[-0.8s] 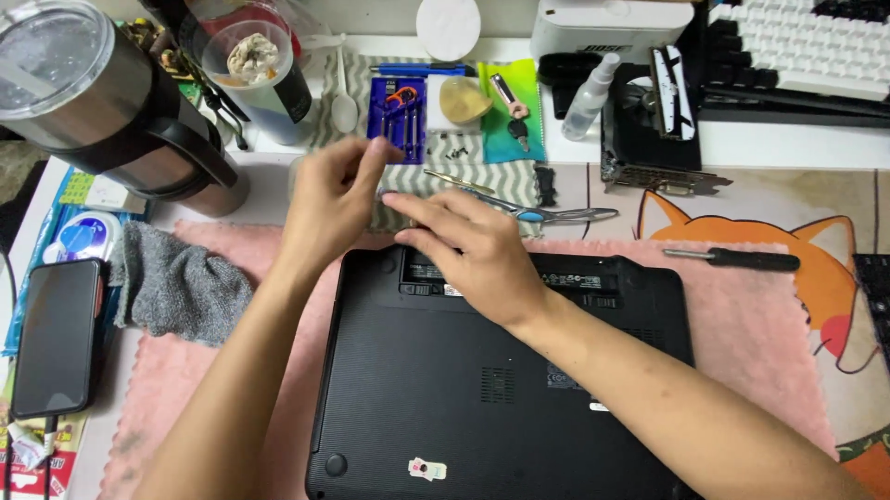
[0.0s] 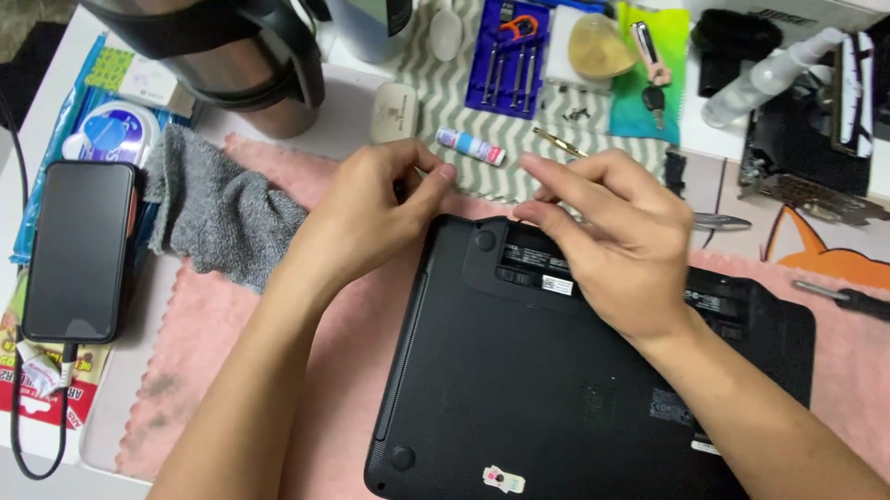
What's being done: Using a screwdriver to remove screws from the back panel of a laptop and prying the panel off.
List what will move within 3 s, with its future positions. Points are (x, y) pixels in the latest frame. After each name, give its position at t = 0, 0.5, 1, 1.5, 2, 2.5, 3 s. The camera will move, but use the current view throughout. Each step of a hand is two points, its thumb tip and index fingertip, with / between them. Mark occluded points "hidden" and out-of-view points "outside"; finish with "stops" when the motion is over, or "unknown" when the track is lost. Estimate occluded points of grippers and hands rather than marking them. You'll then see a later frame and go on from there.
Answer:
small silver precision screwdriver: hidden (516, 203) (524, 202) (527, 198) (538, 195) (497, 192) (631, 203)
left hand: (452, 172)/(440, 198) (455, 189)/(454, 219) (422, 159)/(444, 195) (423, 164)/(441, 197) (428, 166)/(444, 194) (460, 178)/(453, 202) (525, 243)/(546, 225)
right hand: (520, 199)/(535, 160) (521, 201)/(535, 174) (518, 206)/(533, 176) (529, 198)/(529, 174) (535, 194)/(547, 147) (509, 218)/(516, 184) (621, 187)/(632, 113)

